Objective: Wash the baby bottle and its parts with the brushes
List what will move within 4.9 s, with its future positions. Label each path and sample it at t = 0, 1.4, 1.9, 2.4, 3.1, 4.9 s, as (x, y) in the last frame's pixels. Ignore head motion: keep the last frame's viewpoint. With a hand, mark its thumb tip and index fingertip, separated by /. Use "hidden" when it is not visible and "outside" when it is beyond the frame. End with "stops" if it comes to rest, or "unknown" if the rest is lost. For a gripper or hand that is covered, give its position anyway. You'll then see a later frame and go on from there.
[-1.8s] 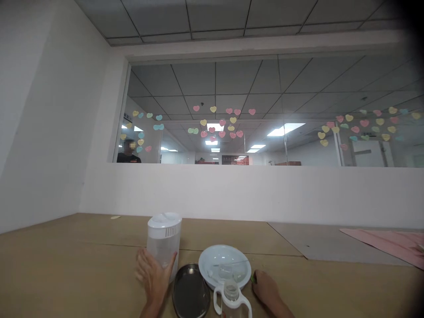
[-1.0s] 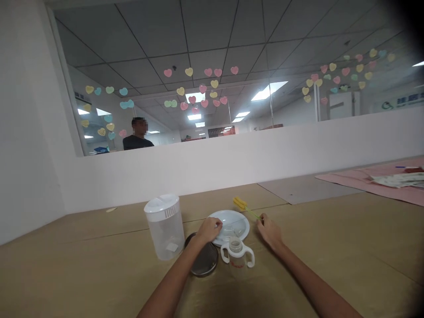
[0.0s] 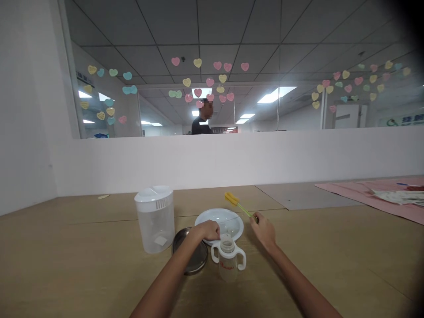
yellow sponge brush with green handle: (241, 207) (239, 207) (239, 207) (238, 206) (238, 208) (236, 214)
bottle straw with white weight: hidden hidden (218, 214) (214, 209) (215, 208) (189, 242)
left hand: (216, 240)/(218, 240) (213, 229)/(216, 229) (214, 215)/(214, 218) (214, 202)/(215, 211) (218, 202)/(217, 202) (192, 234)/(189, 237)

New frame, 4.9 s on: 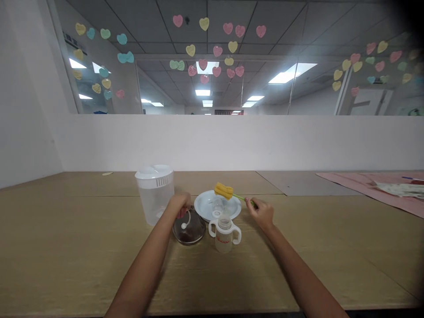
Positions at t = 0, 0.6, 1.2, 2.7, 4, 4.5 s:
yellow sponge brush with green handle: (235, 195) (236, 192) (238, 192) (229, 204) (238, 209) (232, 204)
clear bottle cap: (217, 206) (217, 206) (214, 191) hidden (185, 211) (185, 211)
clear silicone nipple: (227, 208) (227, 208) (227, 208) hidden (220, 196) (200, 194)
left hand: (191, 211)/(189, 213) (207, 201)/(204, 200) (220, 195)/(216, 186) unknown
right hand: (247, 199)/(253, 209) (248, 197)/(252, 206) (248, 198)/(251, 208) (247, 199)/(248, 205) (253, 205)/(253, 211) (249, 203)/(248, 213)

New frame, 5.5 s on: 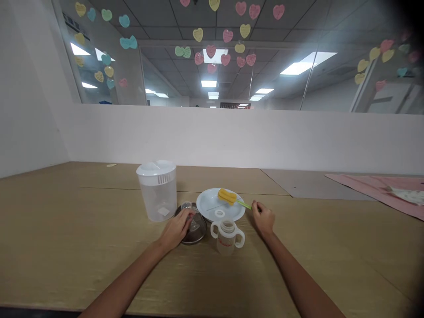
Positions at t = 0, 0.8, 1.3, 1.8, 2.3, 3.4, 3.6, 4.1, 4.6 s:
yellow sponge brush with green handle: (237, 201) (237, 198) (246, 199) (241, 200) (239, 201) (239, 199) (240, 199) (256, 185) (240, 196)
baby bottle with white handles: (227, 238) (227, 238) (227, 238) (227, 238) (227, 238) (227, 238) (227, 237) (224, 196) (211, 191)
white bottle collar ring: (219, 214) (220, 214) (230, 189) (197, 219) (195, 224) stops
left hand: (191, 219)/(195, 217) (219, 216)/(219, 216) (225, 191)/(226, 192) (195, 219)/(198, 217) (196, 228)/(197, 221) (226, 211)/(220, 212) (232, 244)/(235, 226) (227, 199)/(227, 183) (214, 192)/(220, 180)
right hand: (255, 202)/(254, 211) (255, 200)/(254, 211) (260, 199)/(260, 211) (259, 200)/(259, 211) (257, 201)/(258, 212) (259, 200)/(258, 211) (259, 199)/(257, 211) (269, 196)/(262, 204) (255, 202)/(254, 208)

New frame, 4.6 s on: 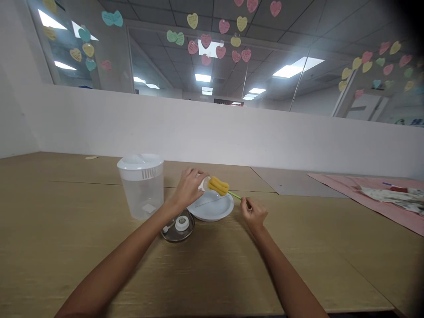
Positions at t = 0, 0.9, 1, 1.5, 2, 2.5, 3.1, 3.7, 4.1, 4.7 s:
yellow sponge brush with green handle: (229, 193) (248, 188) (242, 194) (255, 199) (252, 208) (250, 220) (233, 224) (219, 229) (224, 228) (239, 221)
baby bottle with white handles: (200, 187) (207, 184) (212, 191) (208, 195) (202, 191) (199, 192) (203, 196) (204, 201) (203, 203) (202, 204)
left hand: (203, 189)/(210, 176) (212, 182)/(205, 164) (219, 190)/(214, 170) (215, 197)/(215, 175) (209, 189)/(208, 173) (207, 189)/(207, 177) (210, 197)/(210, 182) (213, 202)/(213, 185) (211, 204)/(212, 188) (209, 205)/(211, 188)
right hand: (243, 199)/(243, 205) (253, 197)/(253, 201) (249, 200)/(249, 203) (263, 206)/(259, 206) unknown

